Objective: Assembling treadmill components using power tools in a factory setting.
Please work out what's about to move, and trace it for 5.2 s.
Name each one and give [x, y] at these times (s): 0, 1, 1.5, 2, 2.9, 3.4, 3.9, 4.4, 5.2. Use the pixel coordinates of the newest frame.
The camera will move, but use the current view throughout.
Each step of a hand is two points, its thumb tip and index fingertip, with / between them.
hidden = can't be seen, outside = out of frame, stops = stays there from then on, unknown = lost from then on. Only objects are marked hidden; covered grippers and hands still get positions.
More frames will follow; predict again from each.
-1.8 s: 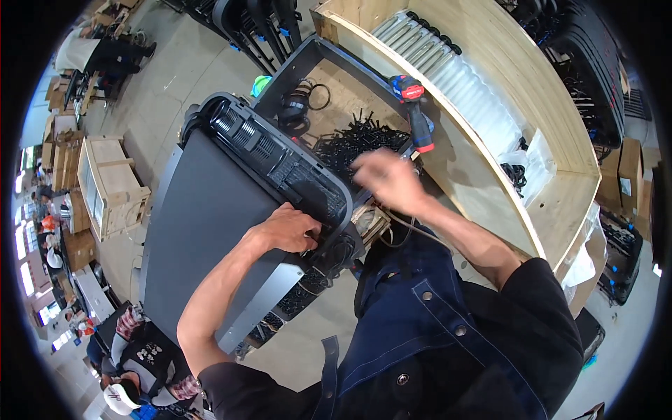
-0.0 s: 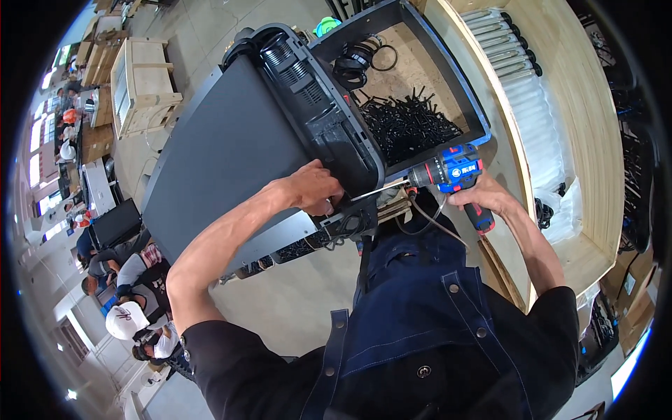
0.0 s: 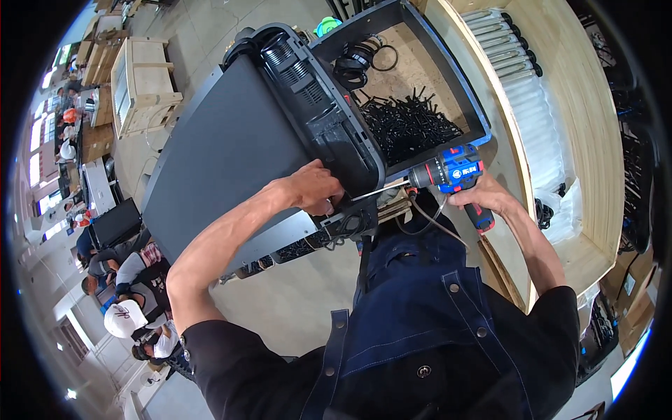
blue and red drill with long bit: [457, 176] [453, 170] [448, 167] [444, 163] [481, 96] [471, 102] stops
left hand: [325, 212]/[328, 206] [328, 210]/[337, 195] [290, 181]/[286, 158] [298, 214]/[281, 202] [297, 212]/[288, 200] [285, 218]/[276, 205] [215, 246]/[206, 237] [223, 250]/[210, 242] [221, 247]/[210, 241]
right hand: [451, 201]/[451, 184] [449, 197]/[446, 179] [444, 196]/[439, 177] [444, 192]/[438, 175] [472, 100]/[482, 90] [436, 184]/[441, 170] [307, 209]/[312, 201] [292, 231]/[294, 230] [317, 198]/[316, 201]

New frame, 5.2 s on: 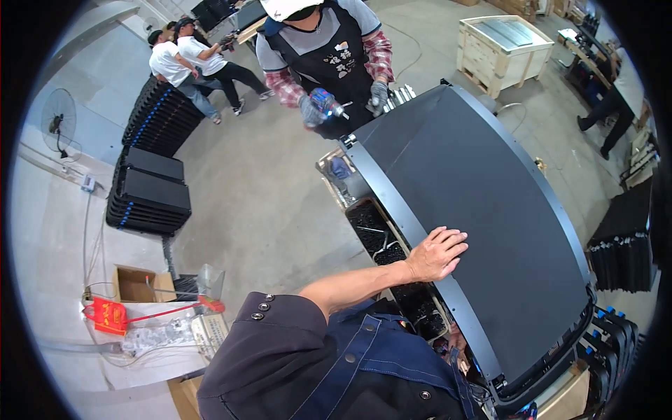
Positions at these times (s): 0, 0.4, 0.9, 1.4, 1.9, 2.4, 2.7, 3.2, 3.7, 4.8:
treadmill deck with black belt: [483, 220] [483, 220] [483, 220] [489, 218] [491, 217] [490, 215] [491, 216] [493, 216] [489, 222] [515, 278]
left hand: [459, 263]/[467, 246] [459, 259]/[466, 243] [447, 258]/[456, 240] [417, 252]/[447, 242] [419, 244]/[445, 244] [420, 244]/[445, 242] [421, 243]/[444, 243] [419, 243]/[446, 242] [423, 241]/[448, 242] [551, 161]/[531, 149]
right hand: [459, 319]/[455, 318] [461, 318]/[457, 312] [465, 312]/[462, 312] [480, 319]/[482, 309] [476, 322]/[479, 311] [476, 321]/[477, 313] [476, 320]/[477, 313] [477, 321]/[478, 312] [475, 321]/[478, 313] [469, 329]/[473, 319]

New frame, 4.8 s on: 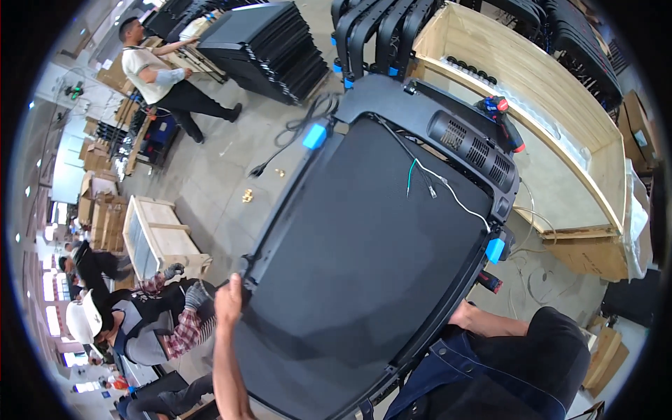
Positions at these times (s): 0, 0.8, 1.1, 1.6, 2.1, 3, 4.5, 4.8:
treadmill deck with black belt: [368, 252] [361, 276] [363, 265] stops
blue and red drill with short bit: [488, 281] [476, 276] [472, 274] [476, 277] [507, 277] [511, 279] [517, 269] [521, 245]
left hand: [234, 275]/[236, 290] [341, 367]/[324, 362] [421, 367]/[416, 365] [453, 304]/[446, 299] [445, 309]/[442, 309] [467, 316]/[467, 308] [445, 297]/[449, 288] [382, 253]/[366, 249]
right hand: [438, 282]/[426, 286] [452, 315]/[448, 286] [485, 290]/[482, 266] [491, 281]/[480, 253] [517, 288]/[509, 277] [519, 295]/[500, 288] [513, 292]/[498, 279] [514, 272]/[499, 256]

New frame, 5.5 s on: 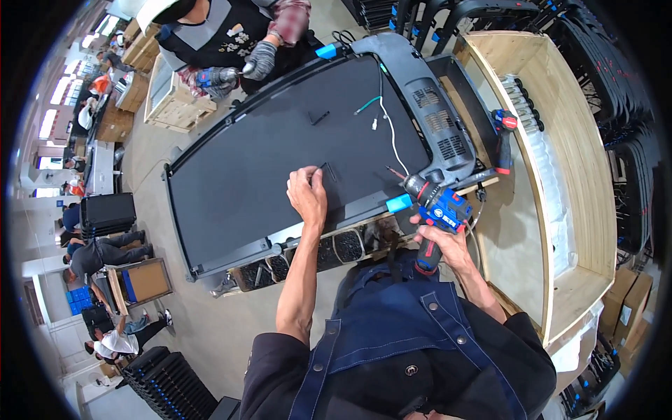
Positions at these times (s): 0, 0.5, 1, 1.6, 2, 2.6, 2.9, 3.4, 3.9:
blue and red drill with short bit: [441, 211] [449, 216] [429, 201] [407, 188] [398, 215] [392, 241] [398, 246] [401, 206] [399, 200]
black L-shaped bracket: [329, 174] [365, 203] [376, 198] [374, 198] hidden hidden hidden hidden hidden
left hand: [321, 172]/[315, 171] [357, 206]/[351, 208] [369, 193]/[366, 187] [369, 192]/[366, 188] [371, 192]/[370, 190] stops
right hand: [424, 230]/[423, 210] [430, 237]/[429, 215] [439, 222]/[436, 207] [427, 210]/[426, 196] [421, 214]/[407, 198] [398, 254]/[402, 221] [416, 254]/[405, 218] [411, 225]/[415, 211] [414, 217]/[417, 204]

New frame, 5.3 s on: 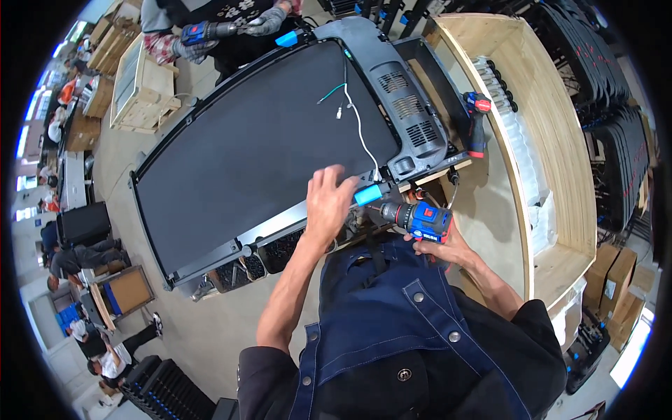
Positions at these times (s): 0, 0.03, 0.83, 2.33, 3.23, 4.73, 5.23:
blue and red drill with short bit: [423, 222] [425, 221] [433, 220] [413, 223] [386, 191] [375, 190] [374, 173]
left hand: [347, 194]/[350, 183] [350, 190]/[355, 179] [334, 196]/[329, 194] [331, 203]/[330, 193] [337, 183]/[335, 178] [343, 181]/[341, 177] [335, 238]/[329, 233]
right hand: [419, 246]/[413, 223] [419, 246]/[413, 223] [421, 247]/[417, 218] [401, 253]/[396, 228] [400, 208]/[403, 196] [390, 196]/[383, 184] [393, 185]/[388, 172]

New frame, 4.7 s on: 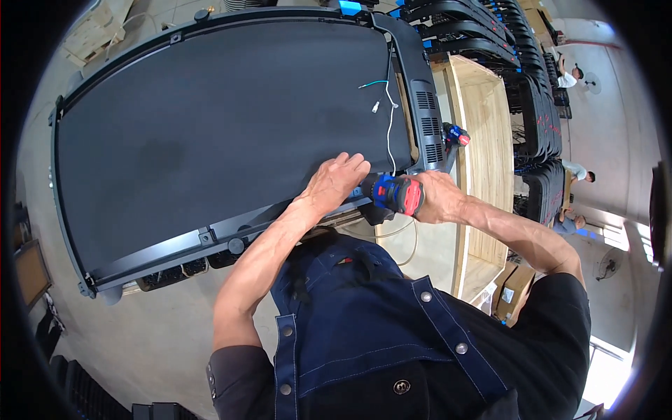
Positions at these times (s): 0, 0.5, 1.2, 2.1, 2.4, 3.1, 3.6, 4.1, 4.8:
blue and red drill with short bit: [397, 194] [396, 177] [403, 223] [401, 227] [420, 220] [404, 191] [399, 193] [355, 240] hidden
left hand: [353, 176]/[357, 173] [301, 232]/[296, 226] [272, 232]/[272, 230] [333, 225]/[338, 224] [351, 212]/[358, 210] [366, 201]/[377, 205] [338, 230]/[337, 225] [246, 241]/[228, 234] [203, 249]/[197, 244]
right hand: [416, 203]/[405, 190] [413, 193]/[410, 180] [405, 244]/[399, 225] [400, 252]/[393, 230] [413, 246]/[410, 227] [420, 206]/[411, 191] [420, 198]/[400, 185] [364, 261]/[361, 239] [293, 181]/[278, 181]

